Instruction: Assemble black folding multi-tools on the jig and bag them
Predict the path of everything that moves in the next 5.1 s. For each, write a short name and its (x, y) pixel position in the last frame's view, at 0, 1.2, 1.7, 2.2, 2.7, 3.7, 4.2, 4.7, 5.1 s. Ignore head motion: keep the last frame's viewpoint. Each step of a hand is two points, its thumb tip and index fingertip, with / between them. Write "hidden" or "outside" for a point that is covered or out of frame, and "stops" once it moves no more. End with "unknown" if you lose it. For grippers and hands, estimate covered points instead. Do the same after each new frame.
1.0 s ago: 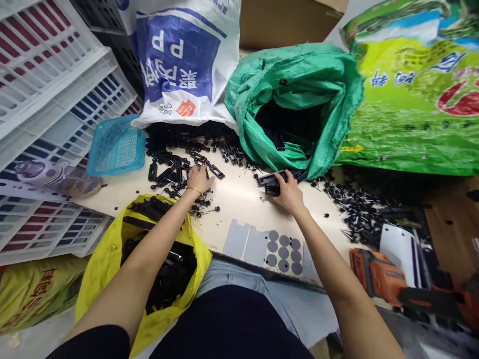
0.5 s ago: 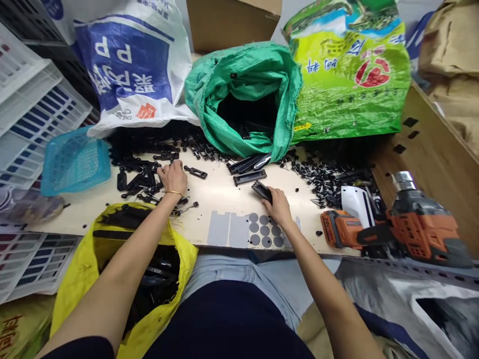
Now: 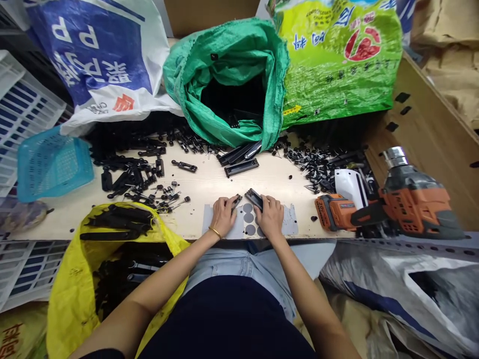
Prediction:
black plastic channel body: (254, 198) (267, 203) (260, 202) (253, 195) (253, 194) (252, 204) (251, 202) (238, 198) (238, 199)
short black ball-ended link: (237, 200) (237, 209) (237, 205) (243, 195) (245, 192) (239, 192) (238, 191) hidden hidden
long black forked arm: hidden hidden hidden hidden hidden hidden hidden (281, 185) (292, 163)
left hand: (234, 211)/(237, 198) (239, 210)/(241, 204) (238, 207)/(240, 200) (244, 196)/(244, 190) (247, 191)/(248, 186) (242, 192)/(245, 187) (240, 191)/(242, 185) (223, 195)/(222, 181) (226, 200)/(226, 183)
right hand: (255, 206)/(261, 196) (266, 185)/(272, 181) (266, 212)/(267, 210) (251, 197)/(250, 186) (253, 198)/(249, 186) (271, 183)/(269, 173) unknown

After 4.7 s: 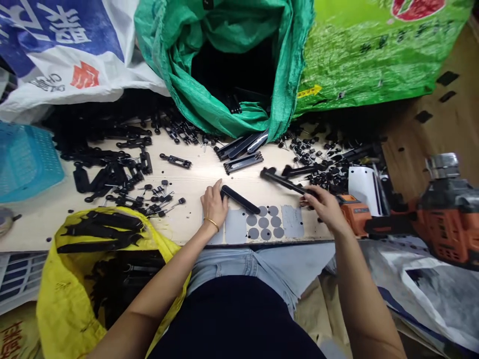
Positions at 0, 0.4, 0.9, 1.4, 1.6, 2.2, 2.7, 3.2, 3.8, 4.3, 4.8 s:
black plastic channel body: (240, 199) (240, 202) (244, 204) (245, 206) (247, 201) (244, 205) (242, 205) (255, 215) (260, 231) (262, 239) (249, 207)
short black ball-ended link: hidden hidden hidden hidden (225, 225) (234, 237) (235, 238) (255, 259) (262, 280) (260, 287) (226, 232)
long black forked arm: (288, 183) (305, 160) (307, 231) (301, 230) (312, 222) (311, 170) (336, 176) (287, 197) (283, 202) (285, 210) (276, 205)
long black forked arm: hidden (294, 156) (303, 153) stops
left hand: (223, 196)/(221, 180) (227, 203)/(226, 183) (241, 207)/(247, 197) (240, 205)/(245, 198) (240, 205)/(242, 201) (244, 211)/(244, 204) (244, 210)/(244, 203) (260, 223)/(260, 217) (257, 242)/(257, 230) (254, 249)/(257, 237) (246, 212)/(250, 203)
right hand: (305, 195)/(302, 188) (323, 170)/(320, 166) (310, 188)/(307, 188) (299, 227)/(309, 229) (304, 227)/(308, 234) (299, 169)/(296, 174) (329, 169)/(324, 173) (285, 189)/(277, 204) (279, 199)/(274, 213) (281, 207)/(274, 223) (276, 206)/(274, 216)

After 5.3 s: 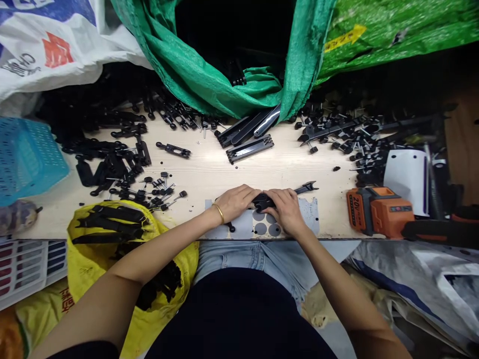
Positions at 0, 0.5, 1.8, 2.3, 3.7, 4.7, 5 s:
short black ball-ended link: (230, 225) (230, 226) (229, 223) (225, 218) (234, 213) (235, 216) (238, 217)
long black forked arm: (288, 194) (289, 198) (292, 198) (293, 197) (294, 201) (298, 200) (299, 197)
left hand: (257, 203)/(261, 193) (249, 200)/(263, 194) (257, 203)/(263, 194) (258, 203)/(265, 194) (213, 170)/(210, 160) (229, 192)/(228, 188) (231, 201)/(231, 195)
right hand: (262, 205)/(261, 191) (261, 206)/(262, 192) (263, 205)/(264, 193) (266, 207)/(266, 193) (288, 195)/(286, 193) (281, 197)/(281, 199) (275, 196)/(274, 191)

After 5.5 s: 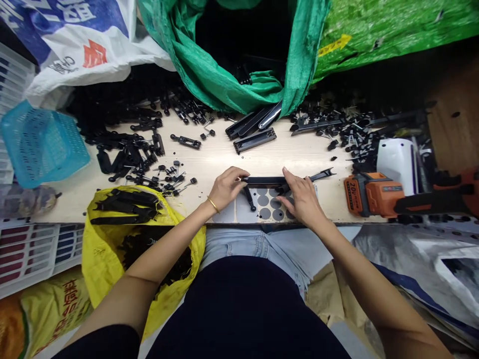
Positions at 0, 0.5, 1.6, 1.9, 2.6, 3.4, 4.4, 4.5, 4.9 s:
black plastic channel body: (265, 182) (245, 187) (268, 184) (274, 183) (276, 213) (281, 198) (254, 258) (257, 242) (273, 212)
short black ball-ended link: (249, 198) hidden (245, 205) (253, 210) (273, 248) (273, 227) hidden hidden hidden
long black forked arm: (305, 181) (301, 189) (294, 186) (312, 178) (315, 176) (330, 173) hidden hidden hidden
left hand: (244, 182)/(247, 174) (251, 199)/(238, 176) (249, 180)/(253, 169) (262, 191)/(264, 186) (286, 195)/(288, 207) (283, 241)/(286, 187) (252, 276)/(264, 239) (255, 265)/(261, 228) (277, 223)/(275, 181)
right hand: (280, 196)/(285, 168) (258, 188)/(241, 174) (265, 195)/(248, 184) (310, 201)/(305, 195) (305, 178)/(294, 190) (317, 170)/(303, 179) (272, 274)/(287, 271) (268, 264)/(283, 268) (297, 202)/(264, 190)

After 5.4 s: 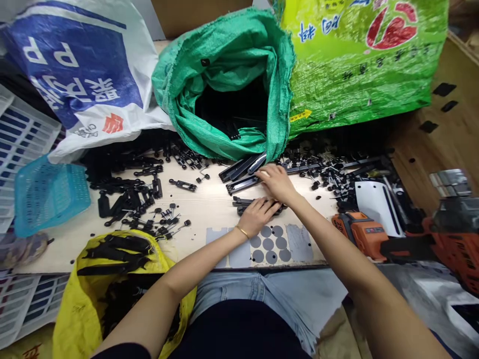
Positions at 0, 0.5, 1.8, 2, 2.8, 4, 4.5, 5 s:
black plastic channel body: (254, 206) (243, 183) stops
black plastic channel body: (243, 183) (279, 176) (266, 233) (273, 230) (264, 233) (266, 239) stops
short black ball-ended link: hidden hidden (251, 230) (250, 230) (254, 225) (255, 227) (254, 223) (257, 241)
long black forked arm: (302, 169) (302, 169) (302, 169) (302, 169) (302, 169) (302, 169) (306, 166) (286, 214)
left hand: (273, 218)/(279, 205) (262, 192)/(265, 177) (255, 230)/(255, 220) (255, 230)/(255, 220) (254, 226)/(255, 217) (259, 225)/(262, 219) (257, 222)/(259, 216) (257, 238)/(268, 229)
right hand: (265, 180)/(259, 174) (291, 188)/(292, 187) (263, 233)/(269, 228) (265, 232)/(268, 223) (263, 239)/(262, 216) (267, 232)/(264, 215) (297, 173)/(288, 174) (293, 225)/(298, 224)

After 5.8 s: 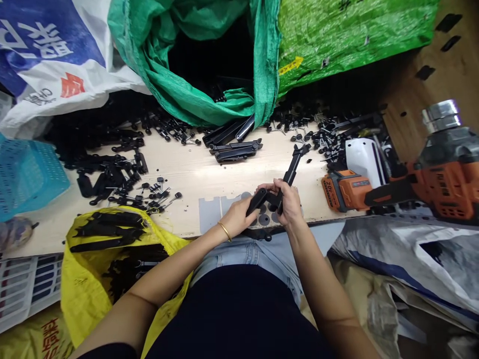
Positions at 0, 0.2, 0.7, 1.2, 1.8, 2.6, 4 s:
black plastic channel body: (257, 201) (257, 202) (262, 209) (264, 213) (256, 194) (248, 189) (241, 187)
short black ball-ended link: (260, 235) (259, 237) (264, 245) (259, 249) (241, 218) hidden (228, 201)
long black forked arm: (289, 177) (289, 178) (291, 182) (292, 183) (294, 184) (278, 189) (278, 188)
left hand: (258, 210)/(258, 207) (258, 211)/(258, 208) (258, 221)/(261, 210) (258, 222)/(260, 215) (249, 201)/(254, 192) (242, 193)/(248, 182) (216, 186)/(215, 183)
right hand: (275, 180)/(272, 188) (275, 181)/(269, 188) (273, 186)/(271, 195) (273, 190)/(274, 199) (277, 187)/(276, 196) (288, 136)/(286, 130) (263, 191)/(256, 186)

